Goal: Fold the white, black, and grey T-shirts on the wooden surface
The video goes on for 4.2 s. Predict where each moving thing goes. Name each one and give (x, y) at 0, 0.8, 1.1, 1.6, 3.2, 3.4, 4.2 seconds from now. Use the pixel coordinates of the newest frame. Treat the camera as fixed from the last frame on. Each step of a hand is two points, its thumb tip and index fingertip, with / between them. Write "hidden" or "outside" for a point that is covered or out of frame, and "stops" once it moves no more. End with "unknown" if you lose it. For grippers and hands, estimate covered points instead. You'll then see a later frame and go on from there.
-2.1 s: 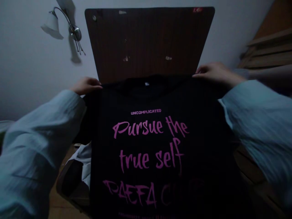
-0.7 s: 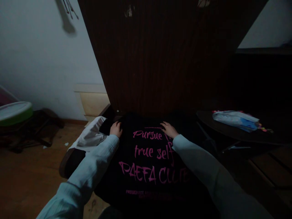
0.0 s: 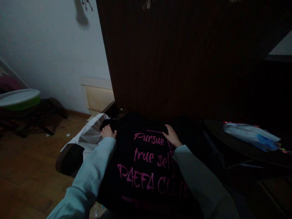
black T-shirt with pink lettering: (151, 165) (148, 171) (146, 174) (143, 177) (138, 188) (136, 187) outside
right hand: (163, 132)/(164, 127) (159, 135)/(157, 133) (158, 136)/(156, 134) (156, 139)/(154, 137) (168, 138)/(169, 143) (161, 139)/(163, 144) (182, 146)/(186, 139)

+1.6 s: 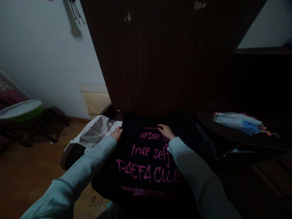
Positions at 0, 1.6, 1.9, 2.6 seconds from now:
black T-shirt with pink lettering: (149, 162) (144, 171) (143, 171) (136, 192)
left hand: (119, 136)/(123, 132) (108, 141)/(110, 139) unknown
right hand: (158, 128)/(156, 127) (169, 126)/(170, 130) (162, 128)/(165, 132) (174, 127)/(179, 121)

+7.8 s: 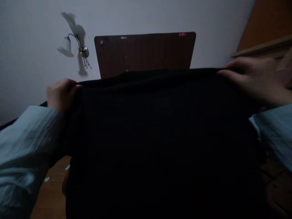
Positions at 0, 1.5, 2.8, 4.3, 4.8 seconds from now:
black T-shirt with pink lettering: (160, 146) (171, 158) (175, 148) (171, 146) (173, 141)
left hand: (79, 84)/(76, 84) (124, 119)/(121, 118) (123, 103)/(120, 103) (120, 121)/(120, 119) (124, 124)/(128, 121)
right hand: (218, 72)/(219, 72) (182, 115)/(175, 112) (187, 113)/(184, 116) (139, 104)/(140, 104) (157, 107)/(159, 106)

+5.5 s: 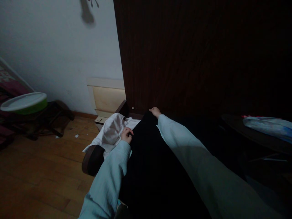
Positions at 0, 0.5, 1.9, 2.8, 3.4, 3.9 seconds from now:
black T-shirt with pink lettering: (162, 167) (160, 167) (177, 160) (175, 162) (176, 159) (178, 158)
left hand: (129, 136)/(132, 135) (127, 135)/(132, 133) (131, 128)/(133, 126) (133, 128)/(135, 127) stops
right hand: (149, 110)/(149, 113) (147, 116)/(150, 115) (244, 145)/(243, 139) (212, 145)/(209, 148) (216, 136)/(216, 136) (216, 124)/(212, 121)

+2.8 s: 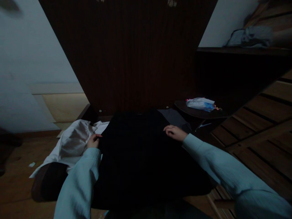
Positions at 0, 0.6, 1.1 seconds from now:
right hand: (168, 133)/(167, 136) (170, 125)/(170, 125) (168, 116)/(166, 114)

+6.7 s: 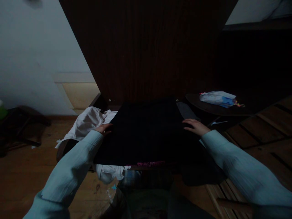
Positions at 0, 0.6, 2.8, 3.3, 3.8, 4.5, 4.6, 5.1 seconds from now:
black T-shirt with pink lettering: (148, 135) (149, 134) (150, 133) (152, 132) (153, 154) (149, 124) stops
left hand: (112, 132)/(112, 127) (107, 126)/(104, 128) (98, 158)/(103, 150) (89, 142)/(91, 136) (85, 170)/(94, 165) (111, 108)/(107, 107) (112, 112)/(107, 110) (110, 142)/(116, 133)
right hand: (184, 128)/(182, 124) (189, 124)/(191, 125) (203, 159)/(205, 159) (222, 140)/(230, 142) (238, 181)/(233, 168) (185, 104)/(187, 105) (185, 107)/(187, 107) (194, 135)/(186, 128)

